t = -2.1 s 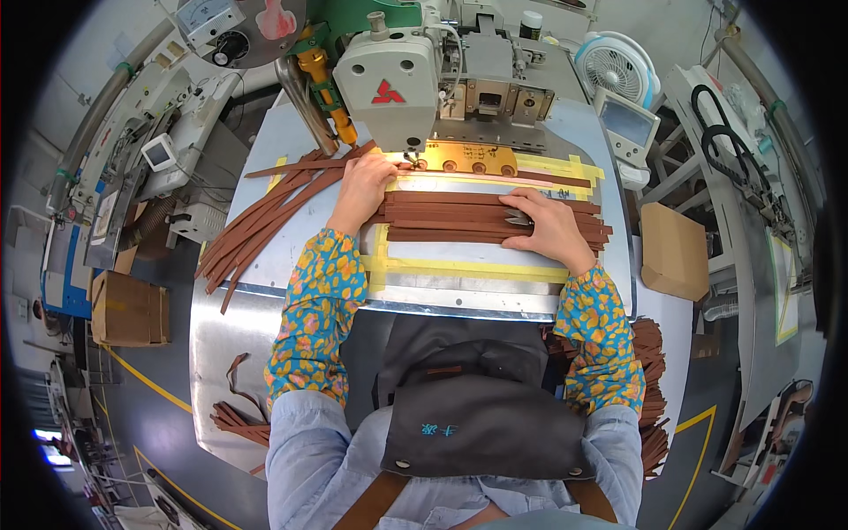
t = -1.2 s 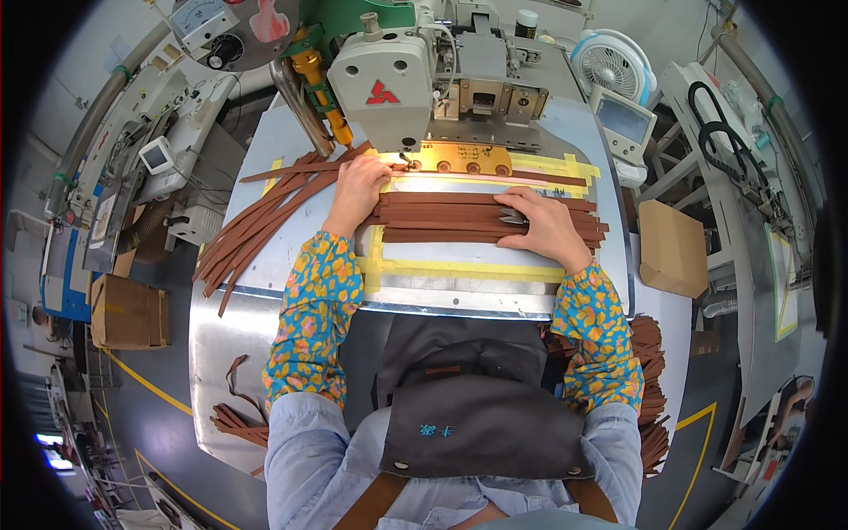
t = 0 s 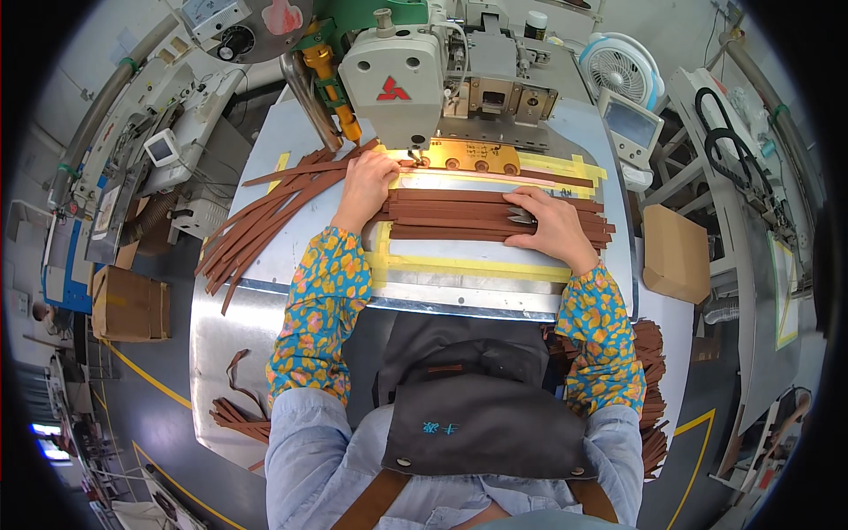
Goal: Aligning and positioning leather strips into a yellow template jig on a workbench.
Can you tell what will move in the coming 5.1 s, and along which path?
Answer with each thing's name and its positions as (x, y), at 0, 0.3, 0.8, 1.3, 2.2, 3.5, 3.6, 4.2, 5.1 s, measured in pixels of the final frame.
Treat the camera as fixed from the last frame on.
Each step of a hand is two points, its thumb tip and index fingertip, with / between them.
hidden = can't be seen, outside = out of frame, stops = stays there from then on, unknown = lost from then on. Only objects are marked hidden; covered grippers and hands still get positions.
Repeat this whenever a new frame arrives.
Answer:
metal thread snips: (522, 217) (522, 219) (524, 218) (513, 231) (631, 191) (658, 199) (656, 198) (617, 171) (574, 196)
brown leather strip: (473, 174) (474, 173) (464, 176) (464, 176) (445, 177) (276, 202) (276, 202) (276, 202) hidden
brown leather strip: hidden hidden hidden hidden (523, 190) (491, 180) (492, 180) (472, 181) (467, 178)
left hand: (396, 173)/(394, 174) (394, 173)/(392, 169) (359, 183)/(361, 176) (295, 211)/(265, 178) (443, 202)/(444, 172) (377, 182)/(374, 179) (393, 184)/(391, 176) (410, 201)/(405, 176) (387, 194)/(386, 170)
right hand: (512, 243)/(510, 199) (513, 243)/(511, 199) (514, 243)/(511, 197) (504, 254)/(501, 206) (594, 204)/(607, 204) (635, 201)/(639, 204) (635, 201)/(638, 204) (596, 182)/(602, 185) (564, 197)/(557, 182)

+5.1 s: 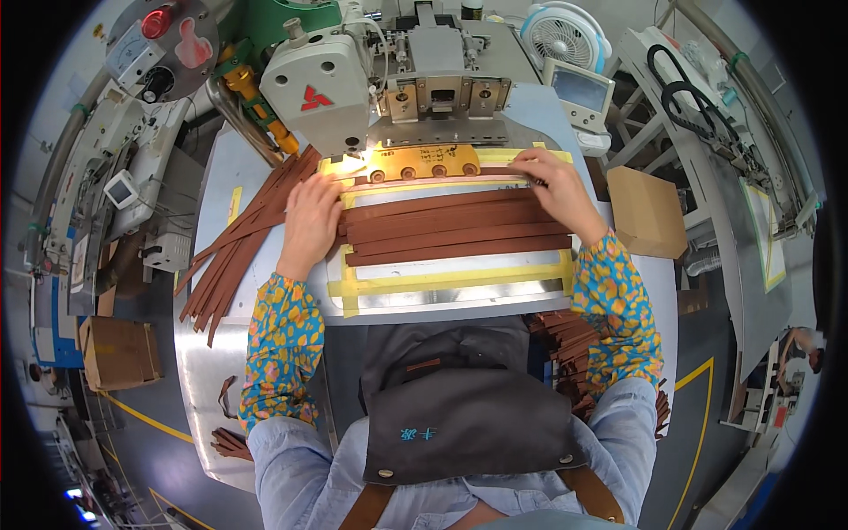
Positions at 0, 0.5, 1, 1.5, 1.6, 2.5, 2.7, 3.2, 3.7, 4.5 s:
metal thread snips: (533, 179) (463, 224) (451, 223) (449, 226) (445, 226) (454, 231) (469, 234) (485, 231) (480, 215) (483, 215)
left hand: (343, 206)/(338, 182) (279, 201)/(245, 190) (261, 205)/(234, 196) (258, 206)/(231, 199) (257, 208)/(230, 199) (261, 216)/(233, 210) (284, 206)/(269, 181) (362, 181)/(372, 169) (356, 187)/(354, 187) (356, 189)/(355, 189)
right hand: (522, 181)/(513, 167) (467, 235)/(456, 194) (449, 241)/(453, 201) (443, 246)/(454, 207) (442, 247)/(451, 207) (449, 253)/(456, 212) (466, 253)/(467, 209) (477, 255)/(477, 212) (472, 241)/(472, 200) (473, 241)/(476, 199)

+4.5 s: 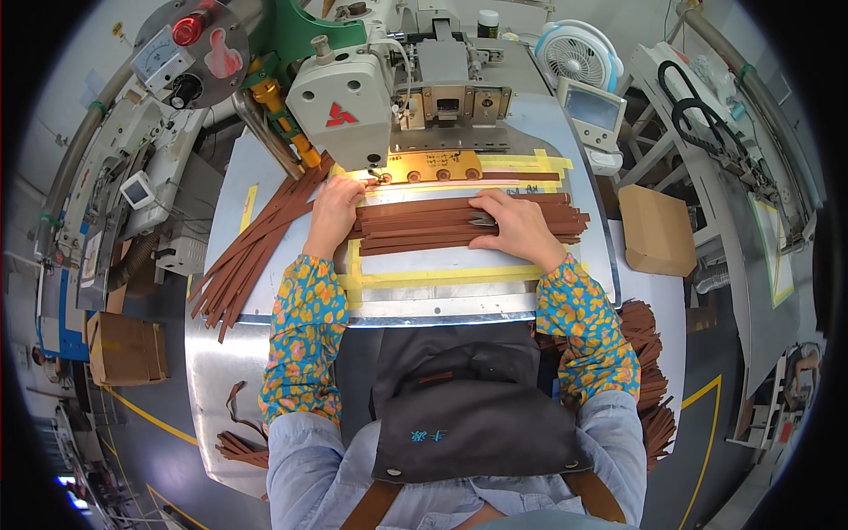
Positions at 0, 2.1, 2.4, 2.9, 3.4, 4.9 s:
metal thread snips: (484, 221) (488, 220) (490, 226) (494, 237) (578, 183) (586, 200)
brown leather strip: (429, 183) (435, 182) (435, 183) (439, 191) (446, 190) (283, 222)
left hand: (362, 194)/(360, 194) (363, 193)/(359, 196) (363, 193)/(359, 195) (339, 198)/(306, 170) (342, 194)/(331, 176) (349, 200)/(343, 198)

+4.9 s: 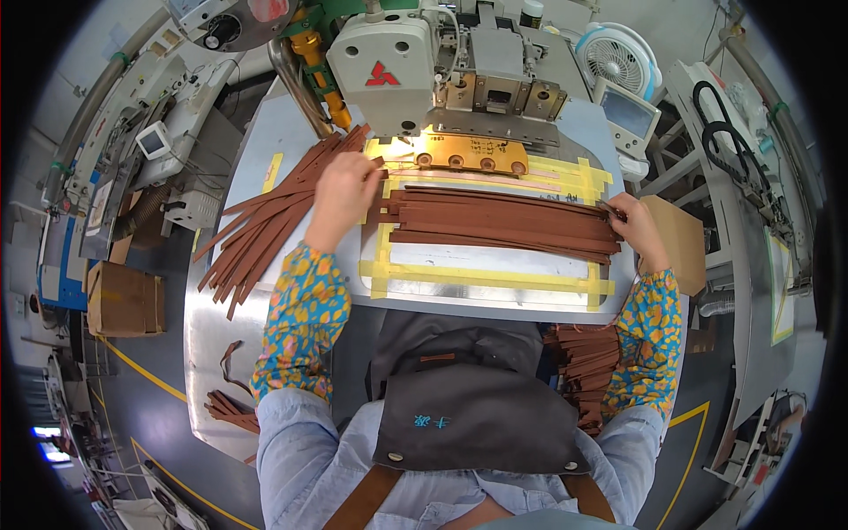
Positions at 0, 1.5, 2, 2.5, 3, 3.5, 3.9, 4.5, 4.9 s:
metal thread snips: (611, 209) (608, 182) (576, 188) (502, 240) (444, 208) (434, 206) (436, 205) (434, 211) (485, 217)
brown leather strip: (501, 195) (465, 174) (472, 175) (443, 154) stops
left hand: (377, 172)/(371, 170) (393, 181)/(409, 165) (386, 179)/(403, 167) (322, 177)/(289, 155) (283, 162)/(261, 149) (279, 163)/(257, 151) (280, 162)/(259, 151) (283, 166)/(261, 155) (333, 167)/(334, 154)
right hand: (610, 215)/(607, 207) (599, 183)/(601, 181) (573, 191)/(569, 183) (496, 259)/(500, 197) (441, 229)/(456, 188) (433, 227)/(442, 181) (435, 227)/(443, 181) (432, 230)/(445, 188) (481, 240)/(483, 190)

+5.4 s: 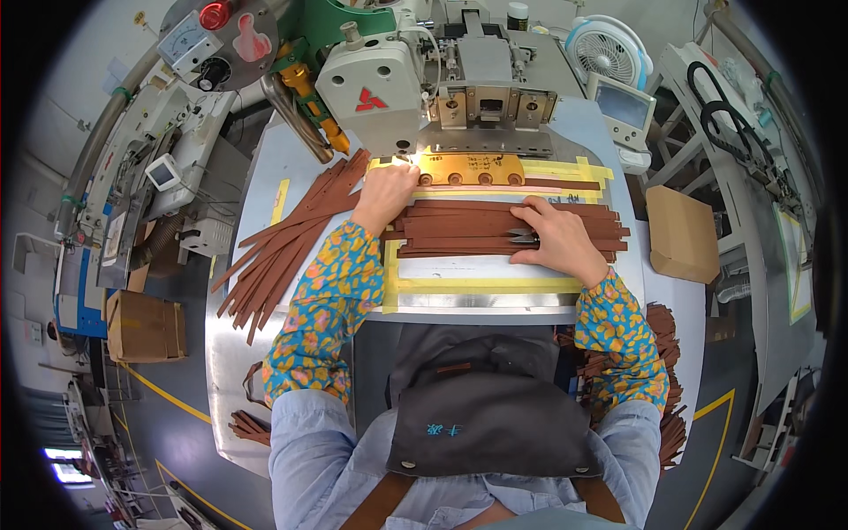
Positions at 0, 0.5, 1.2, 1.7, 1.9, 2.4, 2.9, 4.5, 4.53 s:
metal thread snips: (523, 236) (511, 218) (510, 218) (509, 219) (509, 219) (510, 216) (511, 216) (586, 183) (591, 183)
left hand: (407, 178)/(414, 170) (398, 183)/(397, 182) (394, 181)/(393, 181) (392, 181)/(392, 180) (391, 181)/(391, 180) (391, 182)/(390, 181) (391, 181)/(391, 181) (341, 193)/(318, 170) (343, 191)/(321, 168)
right hand: (515, 261)/(517, 212) (502, 242)/(508, 198) (499, 241)/(507, 198) (498, 240)/(506, 197) (498, 240)/(507, 197) (499, 239)/(508, 198) (500, 238)/(510, 197) (578, 196)/(583, 175) (586, 193)/(591, 177)

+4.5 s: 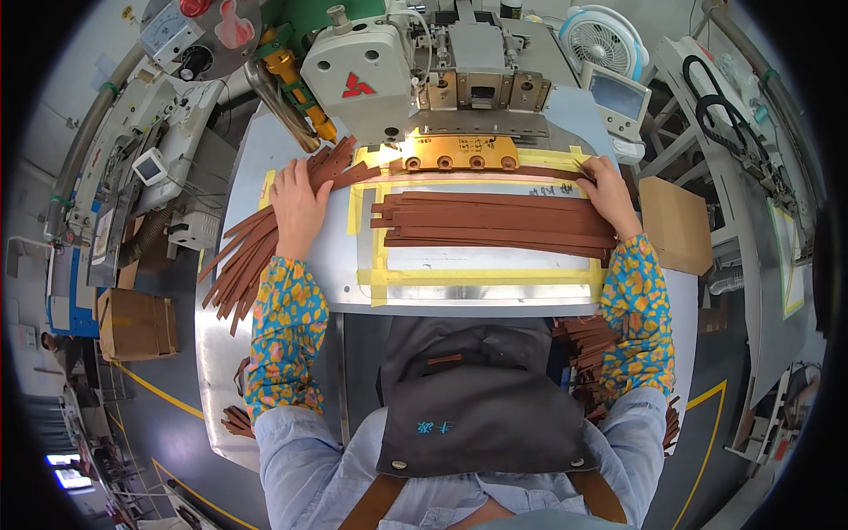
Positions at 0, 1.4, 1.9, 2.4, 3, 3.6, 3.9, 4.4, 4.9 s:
metal thread snips: (584, 172) (636, 191) (660, 184) (637, 170) (624, 163) (592, 168) (567, 178) (551, 203) (453, 222)
brown leather strip: (458, 171) (321, 231) (293, 204) (292, 206) hidden hidden hidden hidden hidden
brown leather strip: hidden (515, 185) (513, 174) (479, 176) (465, 177) (463, 175) stops
left hand: (329, 181)/(306, 159) (332, 231)/(334, 223) (314, 200)/(309, 208) (377, 186)/(376, 179) (397, 194)/(399, 174) (396, 199)/(395, 174) (395, 196)/(394, 172) (364, 204)/(347, 166) (297, 192)/(273, 176)
right hand: (579, 182)/(585, 166) (621, 193)/(617, 195) (636, 185)/(635, 180) (613, 175)/(612, 169) (600, 172)/(599, 166) (584, 172)/(587, 163) (565, 180)/(558, 174) (548, 208)/(539, 185) (461, 243)/(472, 213)

